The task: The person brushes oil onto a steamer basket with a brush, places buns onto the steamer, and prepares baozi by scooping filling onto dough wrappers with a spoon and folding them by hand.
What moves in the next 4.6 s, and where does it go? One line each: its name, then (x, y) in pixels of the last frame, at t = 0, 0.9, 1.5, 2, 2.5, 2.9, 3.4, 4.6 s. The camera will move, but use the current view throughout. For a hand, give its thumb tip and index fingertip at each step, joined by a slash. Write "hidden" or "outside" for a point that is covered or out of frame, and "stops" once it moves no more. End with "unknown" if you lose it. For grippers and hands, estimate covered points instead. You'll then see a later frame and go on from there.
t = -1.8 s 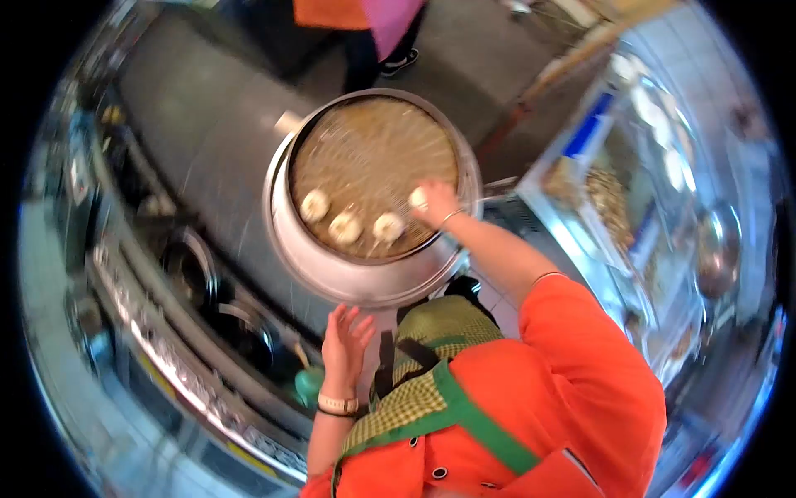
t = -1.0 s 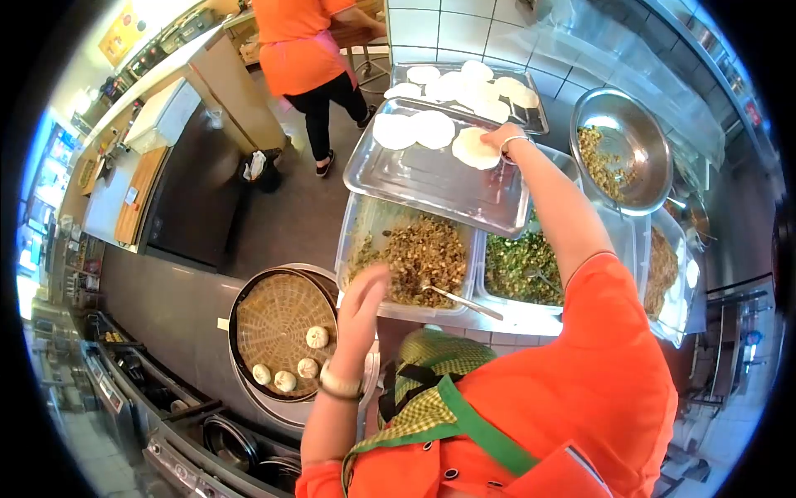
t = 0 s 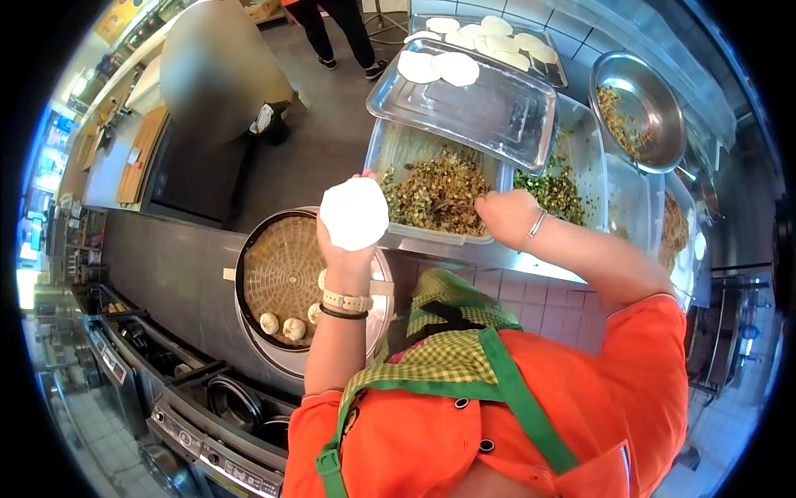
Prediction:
dough wrapper for baozi: (354, 213) (379, 205) (434, 178) (425, 180) (370, 199) (367, 200) (424, 178) (400, 173)
metal spoon: (476, 205) (487, 192) (465, 198) (461, 208) (466, 212) (470, 216) (474, 176) (453, 206)
left hand: (329, 195)/(353, 175) (358, 184)/(378, 174) (414, 161)/(433, 153) (405, 156)/(426, 153) (342, 181)/(362, 166) (342, 186)/(359, 171) (401, 159)/(417, 142) (373, 155)/(397, 145)
right hand: (492, 217)/(490, 212) (513, 202)/(502, 211) (497, 236)/(485, 206) (484, 222)/(474, 235) (485, 193)/(485, 193) (487, 216)/(485, 221) (496, 196)/(484, 174) (489, 222)/(469, 223)

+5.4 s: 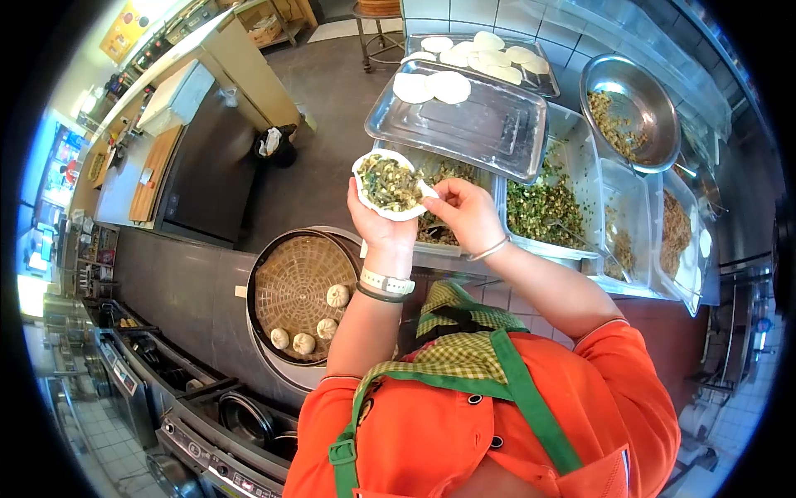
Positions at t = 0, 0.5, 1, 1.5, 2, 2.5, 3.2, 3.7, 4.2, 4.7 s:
dough wrapper for baozi: (389, 184) (402, 187) (418, 194) (420, 197) (432, 203) (435, 212) (436, 223) (425, 207) (428, 215) (435, 227)
metal spoon: (451, 228) (464, 238) stops
left hand: (355, 179)/(377, 155) (371, 178)/(393, 158) (389, 182)/(413, 165) (387, 184)/(410, 169) (403, 185)/(429, 176) (411, 189)/(436, 185) (425, 195)/(441, 199) (388, 190)/(414, 176) (399, 195)/(422, 191) (415, 198)/(436, 201)
right hand: (425, 204)/(429, 200) (424, 189)/(430, 184) (436, 198)/(447, 188) (450, 194)/(456, 185) (456, 196)/(467, 187) (459, 190)/(463, 184) (455, 212)/(456, 199) (440, 212)/(444, 208) (448, 210)/(450, 201) (445, 216)/(446, 204)

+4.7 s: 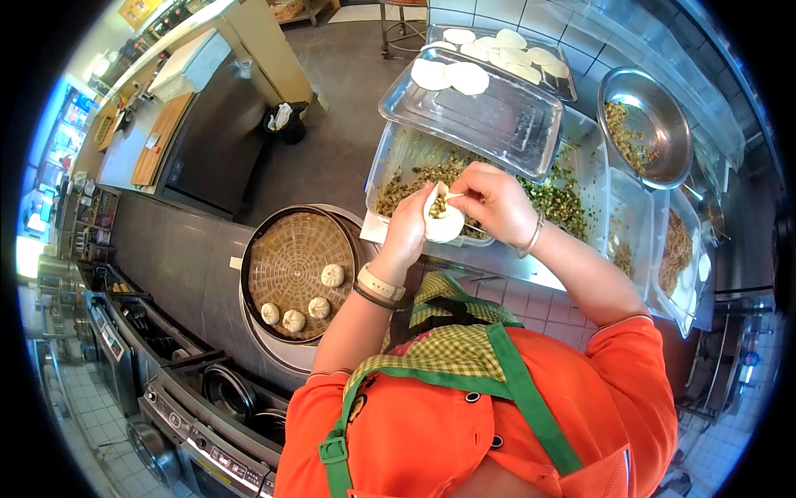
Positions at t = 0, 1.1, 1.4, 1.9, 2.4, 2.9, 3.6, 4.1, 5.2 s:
dough wrapper for baozi: (442, 213) (432, 217) (432, 217) (422, 200) (414, 222) (349, 260) (320, 243) (328, 244) (328, 244)
left hand: (424, 182)/(445, 187) (411, 181)/(433, 193) (410, 179)/(432, 191) (406, 187)/(412, 166) (385, 189)/(413, 190) (325, 249)/(351, 240) (290, 353)/(302, 345) (303, 346)/(312, 341) (445, 148)/(440, 131)
right hand: (453, 202)/(455, 191) (451, 228)/(443, 210) (451, 215)/(453, 203) (439, 201)/(443, 201) (431, 218)/(430, 206) (347, 240)/(337, 216) (319, 254)/(314, 236) (313, 277)/(302, 255) (460, 71)/(467, 70)

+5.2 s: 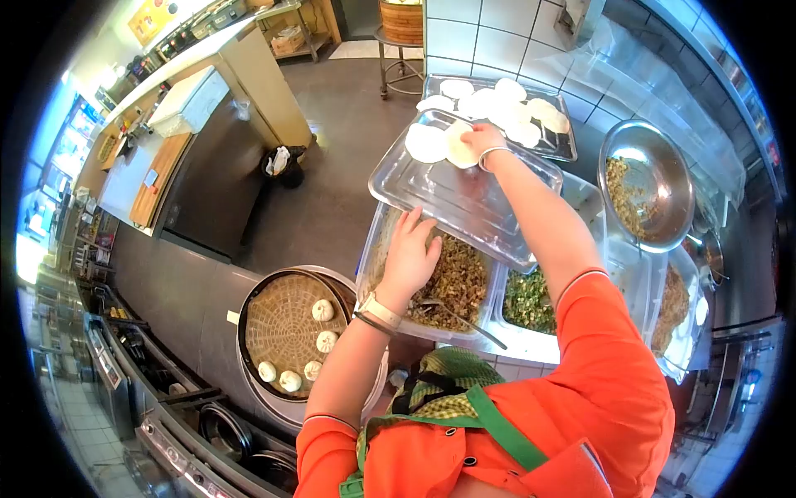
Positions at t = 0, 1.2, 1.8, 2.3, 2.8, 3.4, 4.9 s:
dough wrapper for baozi: (461, 144) (346, 316) (355, 315) (404, 275) (407, 263) (402, 277) (400, 272)
metal spoon: (468, 322) hidden (448, 305) (443, 272) (440, 287) (431, 299) (439, 274)
left hand: (436, 241)/(431, 221) (328, 304)/(345, 288) (340, 299)/(357, 285) (391, 250)/(406, 241) (387, 247)/(405, 234) (385, 251)/(400, 248) (381, 251)/(394, 240)
right hand: (456, 139)/(464, 136) (465, 320)/(468, 309) (458, 311)/(462, 316) (470, 289)/(459, 274) (460, 309)/(458, 291) (455, 314)/(444, 321) (473, 302)/(460, 276)

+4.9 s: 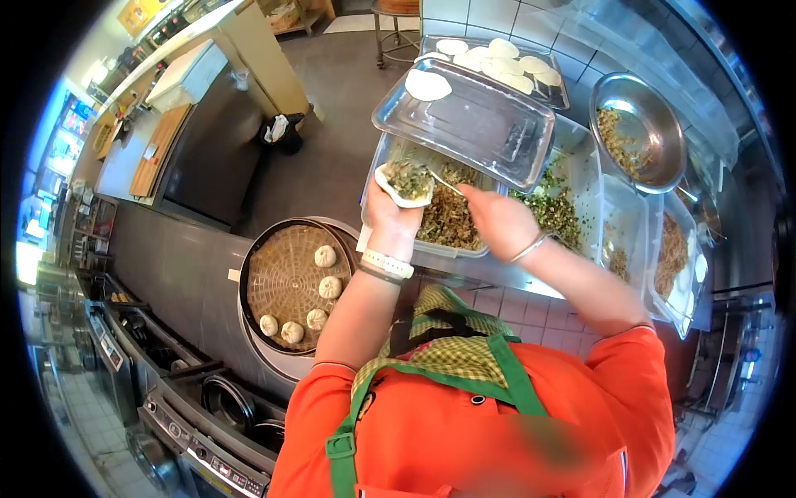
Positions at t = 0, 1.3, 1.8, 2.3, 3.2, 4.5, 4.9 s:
dough wrapper for baozi: (404, 186) (403, 188) (394, 185) (406, 182) (401, 187) (412, 209) (420, 213)
metal spoon: (443, 182) (442, 186) (450, 205) (458, 218) (475, 249) stops
left hand: (386, 169)/(398, 158) (382, 171)/(398, 160) (370, 169)/(395, 157) (374, 169)/(398, 153) (368, 177)/(391, 161) (384, 188)/(409, 179) (399, 188)/(418, 185)
right hand: (477, 209)/(463, 184) (474, 212)/(464, 197) (487, 222)/(468, 224) (454, 203)/(439, 188) (428, 191)/(429, 194) (434, 197)/(436, 190) (442, 193)/(445, 190)

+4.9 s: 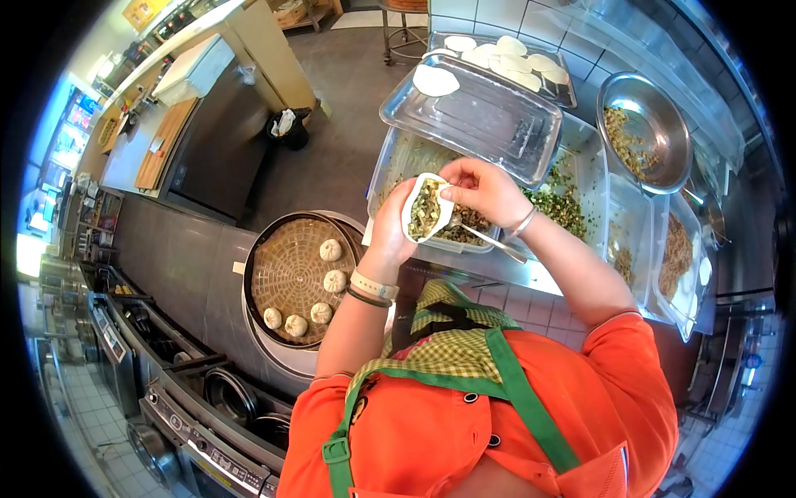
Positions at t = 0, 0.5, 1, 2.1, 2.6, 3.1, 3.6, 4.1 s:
dough wrapper for baozi: (427, 207) (432, 216) (429, 203) (436, 213) (434, 215) (417, 213) (421, 219) (415, 228)
left hand: (406, 182)/(425, 179) (419, 185)/(439, 188) (403, 186)/(435, 182) (424, 194)/(437, 190) (418, 193)/(433, 185) (380, 185)/(417, 187) (384, 187)/(421, 191) (379, 199)/(413, 200)
right hand: (449, 187)/(452, 184) (452, 202)/(455, 194) (452, 188)/(456, 189) (444, 209)/(451, 205) (446, 211)/(453, 201) (435, 210)/(441, 201) (439, 219)/(443, 209) (436, 221)/(435, 212)

